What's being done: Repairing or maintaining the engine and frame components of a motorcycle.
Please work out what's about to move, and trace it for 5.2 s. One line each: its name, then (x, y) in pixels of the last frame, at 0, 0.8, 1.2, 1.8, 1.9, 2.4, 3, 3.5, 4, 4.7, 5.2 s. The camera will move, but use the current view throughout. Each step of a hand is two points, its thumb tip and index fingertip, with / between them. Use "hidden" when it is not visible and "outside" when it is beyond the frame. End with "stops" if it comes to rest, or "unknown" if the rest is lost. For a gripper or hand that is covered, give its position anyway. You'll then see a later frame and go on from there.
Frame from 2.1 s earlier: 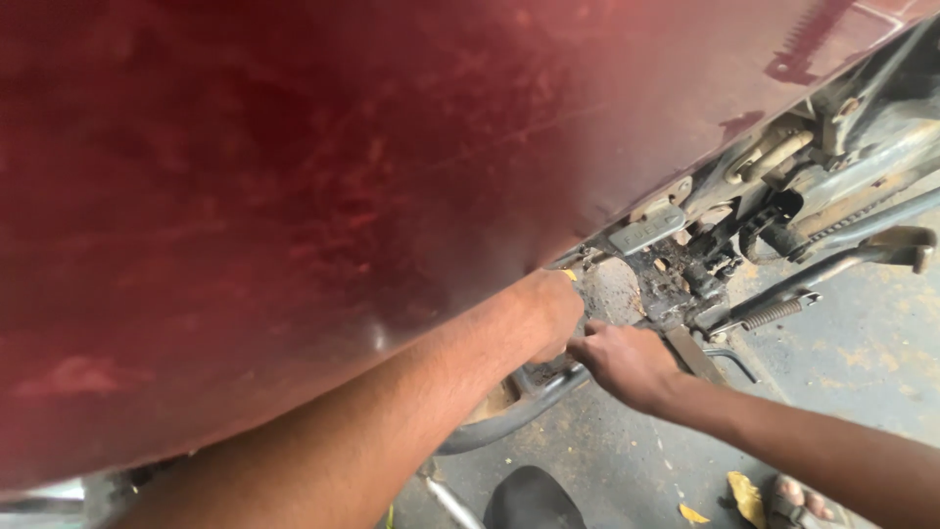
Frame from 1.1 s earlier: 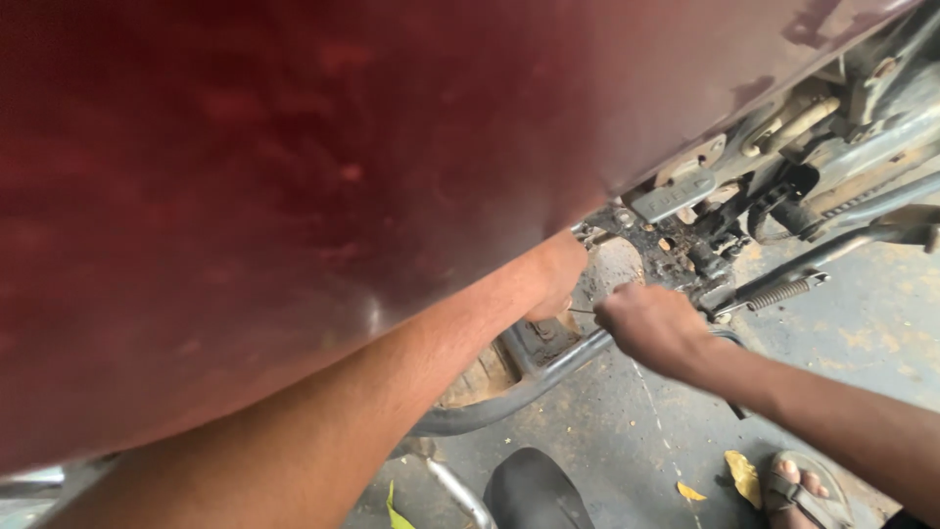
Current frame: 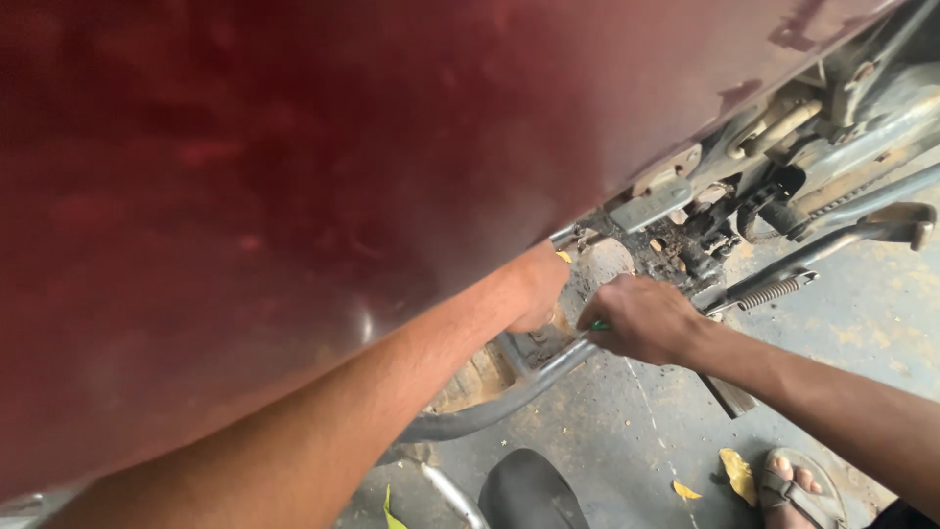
green-handled screwdriver: (596, 326) (586, 300) (586, 311) (571, 309) (573, 321) (565, 303) (577, 321) (571, 329) (575, 346) (589, 330) (598, 320)
left hand: (515, 303)/(505, 296) (516, 309)/(508, 300) (538, 311)/(524, 293) (535, 313)/(521, 295) (527, 316)/(513, 298) (445, 365)/(436, 350) (539, 325)/(525, 307) (548, 324)/(534, 305) (566, 319)/(562, 295) (580, 323)/(566, 295) (559, 317)/(555, 296)
right hand: (602, 330)/(593, 327) (593, 307)/(579, 304) (615, 305)/(579, 305) (595, 292)/(571, 304) (589, 305)/(568, 315) (596, 299)/(566, 300) (600, 316)/(571, 318) (559, 352)/(557, 342) (572, 361)/(567, 348) (604, 306)/(611, 306) (608, 328)/(602, 331)

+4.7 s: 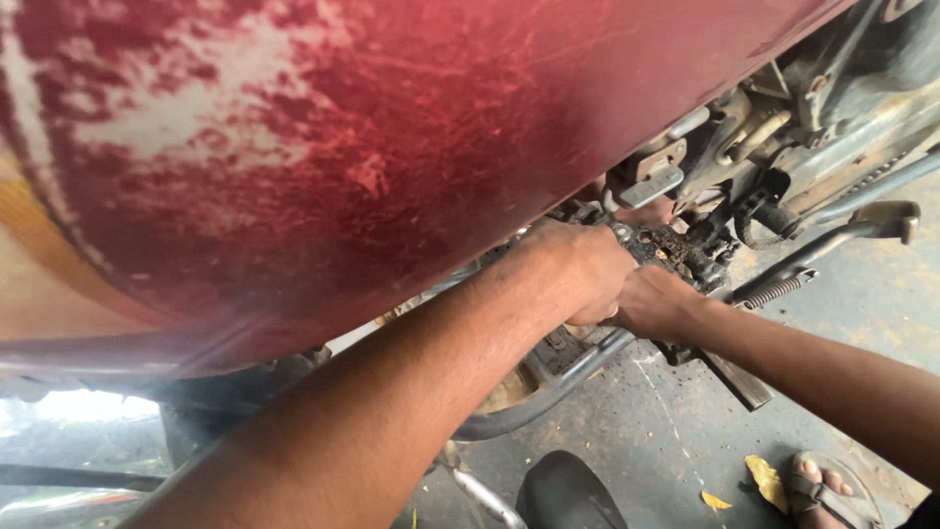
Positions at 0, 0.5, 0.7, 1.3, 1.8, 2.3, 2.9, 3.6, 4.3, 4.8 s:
green-handled screwdriver: (611, 327) (619, 317) (604, 342) (608, 330) (684, 294) (780, 288) (713, 271) (699, 270) (727, 294) (730, 272)
left hand: (606, 312)/(590, 288) (585, 309)/(579, 291) (590, 315)/(574, 290) (579, 320)/(562, 292) (585, 327)/(574, 304) (614, 388)/(598, 357) (607, 395)/(590, 366) (600, 384)/(586, 361) (593, 386)/(583, 362) (605, 393)/(592, 368)
right hand: (624, 303)/(631, 302) (630, 324)/(623, 327) (620, 329)/(611, 330) (619, 331)/(616, 334) (694, 300)/(686, 293) (778, 302)/(779, 304) (709, 286)/(714, 297) (698, 287)/(710, 298) (742, 294)/(756, 312) (742, 296)/(765, 304)

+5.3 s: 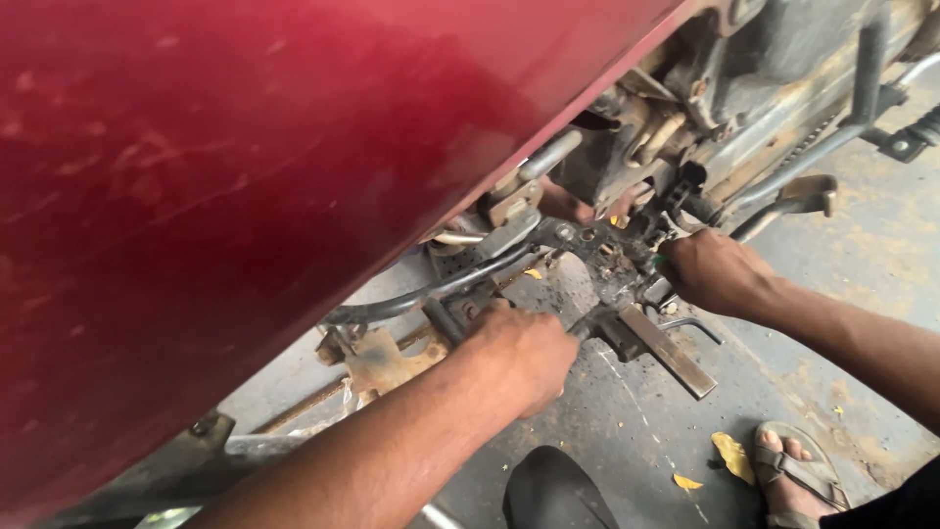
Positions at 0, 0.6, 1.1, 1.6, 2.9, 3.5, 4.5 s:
green-handled screwdriver: (658, 260) (618, 304) (621, 276) (626, 281) (651, 323) (791, 216) (765, 223)
left hand: (544, 390)/(537, 371) (541, 387)/(535, 368) (532, 378)/(531, 364) (543, 388)/(528, 359) (544, 388)/(529, 368) (567, 444)/(556, 440) (559, 437)/(546, 432)
right hand: (662, 268)/(675, 273) (646, 303)/(652, 303) (635, 304)/(643, 304) (645, 300)/(645, 296) (668, 325)/(666, 326) (788, 232)/(807, 236) (762, 235)/(792, 259)

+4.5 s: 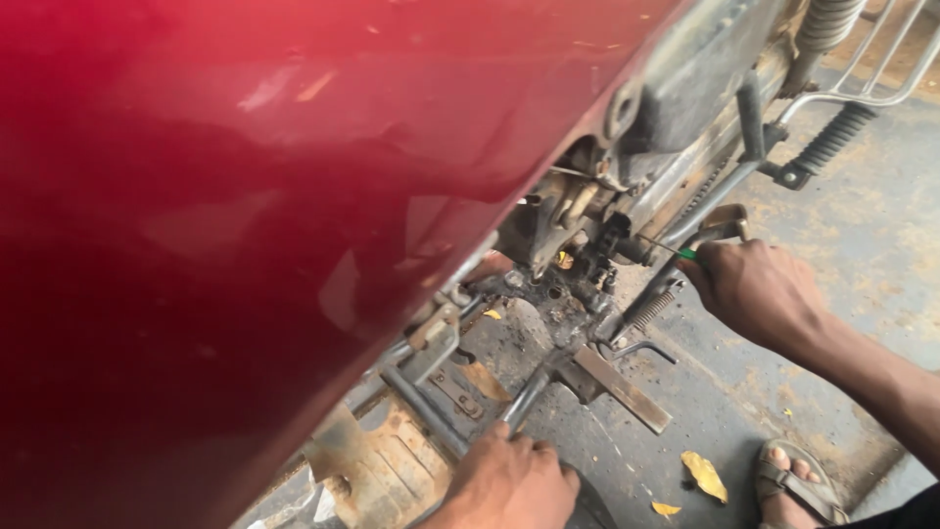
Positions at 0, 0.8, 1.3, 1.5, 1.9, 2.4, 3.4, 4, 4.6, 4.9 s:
green-handled screwdriver: (681, 251) (690, 249) (678, 248) (683, 251) (677, 245) (747, 204) (755, 219) (702, 246) (691, 233) (681, 259)
left hand: (529, 489)/(517, 485) (550, 495)/(545, 486) (541, 495)/(539, 481) (534, 491)/(531, 476) (538, 509)/(541, 486) (554, 524)/(548, 500) (541, 507)/(526, 499) (541, 502)/(515, 481) (539, 512)/(541, 488) (546, 502)/(547, 487)
right hand: (680, 265)/(712, 281) (693, 263)/(683, 241) (683, 261)/(674, 243) (690, 262)/(681, 244) (690, 250)/(678, 237) (751, 210)/(757, 204) (754, 209)/(757, 230) (739, 239)/(743, 258) (711, 240)/(686, 225) (682, 268)/(651, 242)

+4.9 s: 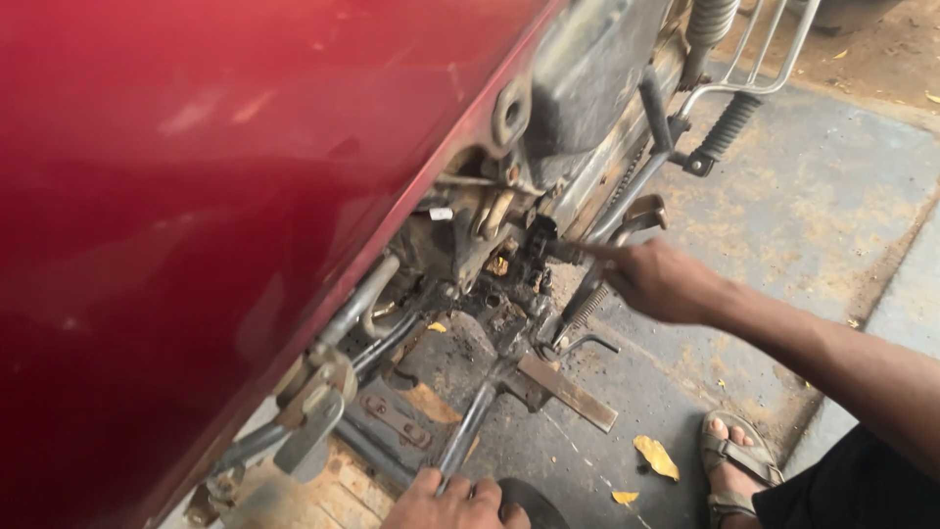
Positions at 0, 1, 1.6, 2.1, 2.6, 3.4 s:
green-handled screwdriver: (595, 257) (576, 335) (582, 214) (581, 198) (560, 218) (602, 176)
left hand: (498, 524)/(497, 507) outside/(494, 517) (497, 523)/(489, 505) outside/(486, 524) outside/(481, 519) outside
right hand: (597, 266)/(566, 243) (595, 317)/(600, 317) (589, 228)/(586, 216) (584, 202)/(599, 216) (567, 217)/(581, 220) (608, 192)/(609, 176)

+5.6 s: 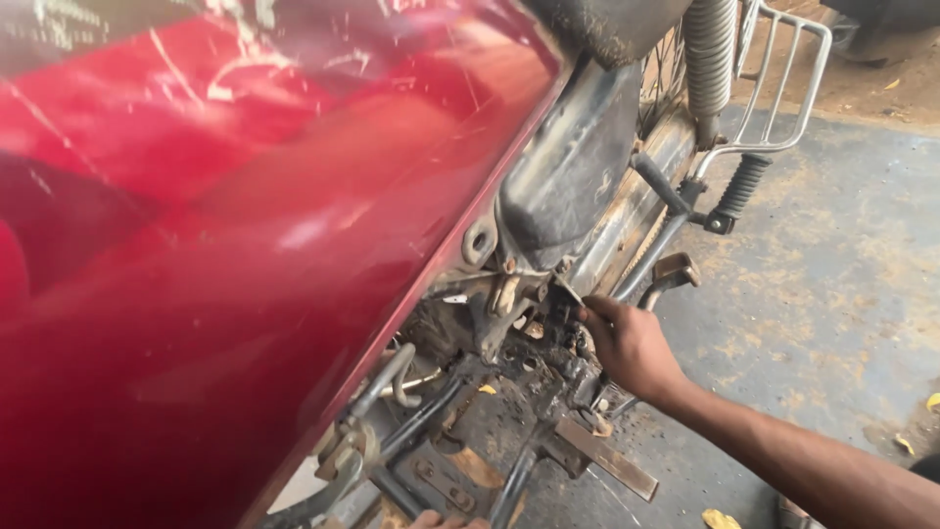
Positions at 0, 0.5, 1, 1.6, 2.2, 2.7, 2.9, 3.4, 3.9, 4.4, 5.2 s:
green-handled screwdriver: (579, 301) (585, 308) (566, 293) (564, 285) (561, 282) (564, 284) (558, 288) (551, 309) (565, 307) (579, 311) (566, 403)
right hand: (583, 308)/(584, 306) (588, 314)/(587, 307) (570, 303)/(567, 295) (578, 289)/(571, 282) (575, 289)/(570, 280) (568, 296)/(561, 283) (568, 309)/(565, 296) (563, 333)/(557, 308) (572, 329)/(568, 321) (583, 320)/(582, 303) (580, 394)/(575, 395)

